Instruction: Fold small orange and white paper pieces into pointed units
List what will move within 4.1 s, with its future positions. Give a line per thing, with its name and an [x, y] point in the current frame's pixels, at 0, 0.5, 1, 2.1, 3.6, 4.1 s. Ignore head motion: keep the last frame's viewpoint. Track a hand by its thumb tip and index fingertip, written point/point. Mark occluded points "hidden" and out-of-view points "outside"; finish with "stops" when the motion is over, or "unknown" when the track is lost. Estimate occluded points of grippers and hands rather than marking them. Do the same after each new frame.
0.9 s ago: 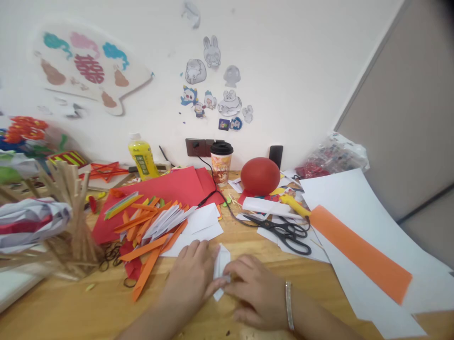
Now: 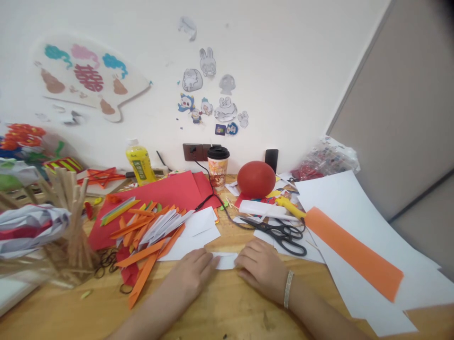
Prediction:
left hand: [207, 268]/[220, 263] [211, 264]/[215, 268] [211, 261]/[212, 271] [212, 268]/[217, 267] [210, 256]/[212, 264] [218, 289]/[219, 262]
right hand: [236, 267]/[237, 269] [235, 265]/[239, 265] [238, 261]/[241, 265] [239, 257]/[242, 255] [238, 256]/[242, 259] [237, 264]/[230, 255]

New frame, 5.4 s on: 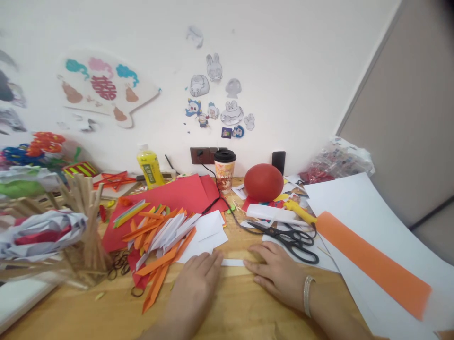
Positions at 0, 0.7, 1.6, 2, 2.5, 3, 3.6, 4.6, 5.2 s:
small white folded paper: [232, 263] [187, 224] [176, 229] stops
small white paper piece: hidden [202, 256] [219, 269] [232, 273] [231, 273] [235, 268] stops
left hand: [214, 272]/[223, 261] [194, 245]/[197, 247] [227, 285]/[237, 270] [221, 276]/[222, 273] [234, 304]/[242, 295] [239, 311]/[246, 279] [244, 328]/[245, 277] [240, 330]/[243, 275] [226, 329]/[229, 273]
right hand: [255, 275]/[243, 265] [255, 264]/[243, 260] [245, 279]/[235, 272] [253, 266]/[245, 267] [248, 273]/[249, 283] [248, 269]/[240, 271] [253, 268]/[244, 267] [249, 267]/[244, 266] [254, 277]/[251, 265]

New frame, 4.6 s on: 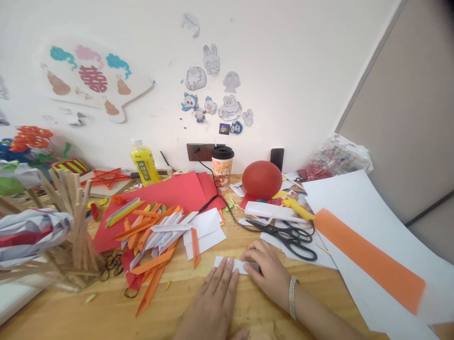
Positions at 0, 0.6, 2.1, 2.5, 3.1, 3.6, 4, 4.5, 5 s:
left hand: [238, 329]/[241, 274] [224, 329]/[227, 272] [228, 286]/[232, 293] [227, 290]/[231, 299] [230, 286]/[235, 293] [229, 277]/[230, 285] [229, 278]/[228, 283] [231, 275]/[225, 281] [231, 275]/[225, 281]
right hand: [247, 265]/[243, 264] [252, 275]/[249, 263] [246, 283]/[241, 297] [245, 289]/[241, 293] [238, 287]/[242, 292] [241, 280]/[242, 281] [240, 277]/[241, 278] [238, 284]/[240, 275] [247, 269]/[242, 270]

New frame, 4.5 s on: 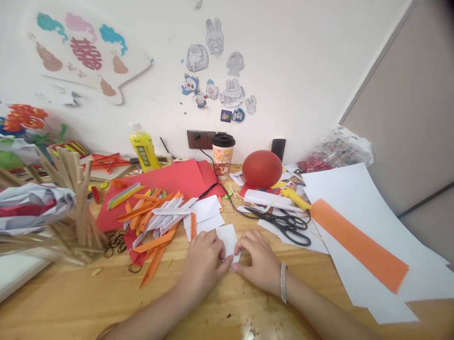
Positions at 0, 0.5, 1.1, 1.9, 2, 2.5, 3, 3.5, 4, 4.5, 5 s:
small white paper piece: [228, 245] [230, 246] [233, 248] [232, 245] [234, 251] [231, 251] [233, 253] [233, 249] stops
left hand: [228, 256]/[223, 261] [228, 256]/[222, 261] [226, 256]/[222, 247] [231, 275]/[245, 265] [232, 275]/[241, 263] [224, 267]/[227, 266] [227, 266]/[233, 271] [228, 260]/[229, 267] [229, 255]/[228, 261] [228, 253]/[226, 257] [228, 254]/[226, 257]
right hand: [235, 264]/[237, 256] [243, 251]/[239, 251] [244, 247]/[235, 243] [245, 251]/[243, 261] [247, 253]/[242, 259] [248, 261]/[239, 269] [239, 269]/[242, 269] [239, 260]/[242, 259] [238, 257]/[241, 257] [236, 265]/[238, 255] [246, 246]/[241, 248]

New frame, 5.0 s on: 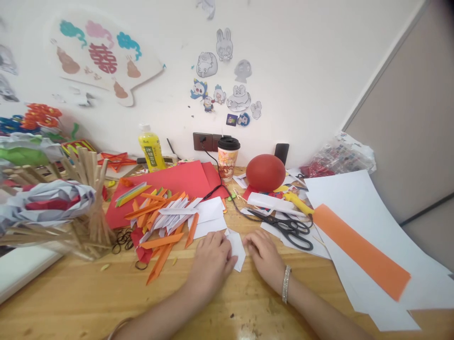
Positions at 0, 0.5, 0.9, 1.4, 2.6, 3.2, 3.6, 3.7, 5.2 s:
small white paper piece: [236, 249] [228, 242] [235, 241] [236, 242] [236, 242] [236, 242] [236, 244] stops
left hand: [231, 255]/[230, 258] [225, 249]/[224, 248] [223, 240]/[229, 236] [224, 247]/[227, 251] [222, 239]/[221, 245] [221, 239]/[219, 243] [219, 237]/[215, 243] [219, 236]/[216, 245] [226, 249]/[226, 256]
right hand: [249, 248]/[245, 249] [240, 265]/[237, 250] [243, 260]/[241, 245] [250, 251]/[248, 252] [250, 247]/[251, 252] [242, 259]/[235, 250] [251, 267]/[244, 260] [247, 268]/[239, 259] [249, 246]/[249, 250]

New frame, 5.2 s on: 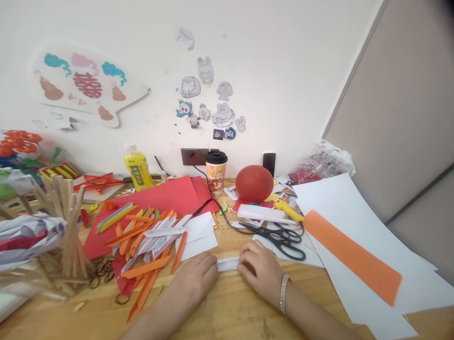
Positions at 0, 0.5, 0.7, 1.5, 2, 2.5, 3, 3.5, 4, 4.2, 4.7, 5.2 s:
small white paper piece: [228, 264] [227, 264] [229, 264] [226, 263] [226, 263] [228, 265] [228, 264] [227, 271] [232, 270] [229, 272] [229, 272] [226, 275]
left hand: [217, 270]/[217, 278] [213, 266]/[213, 272] [215, 266]/[221, 270] [210, 268]/[216, 257] [207, 270]/[209, 258] [220, 272]/[221, 275] [219, 269]/[218, 277] [216, 266]/[211, 274] [224, 299]/[231, 276] [212, 323]/[223, 284] [201, 317]/[218, 288] [211, 279]/[212, 286]
right hand: [241, 263]/[242, 268] [241, 260]/[244, 265] [238, 260]/[239, 262] [242, 266]/[233, 269] [252, 264]/[238, 269] [241, 266]/[234, 266] [236, 264]/[239, 267] [238, 264]/[246, 268] [237, 262]/[246, 261] [240, 262]/[247, 261] [252, 255]/[248, 255] [238, 276]/[237, 274]

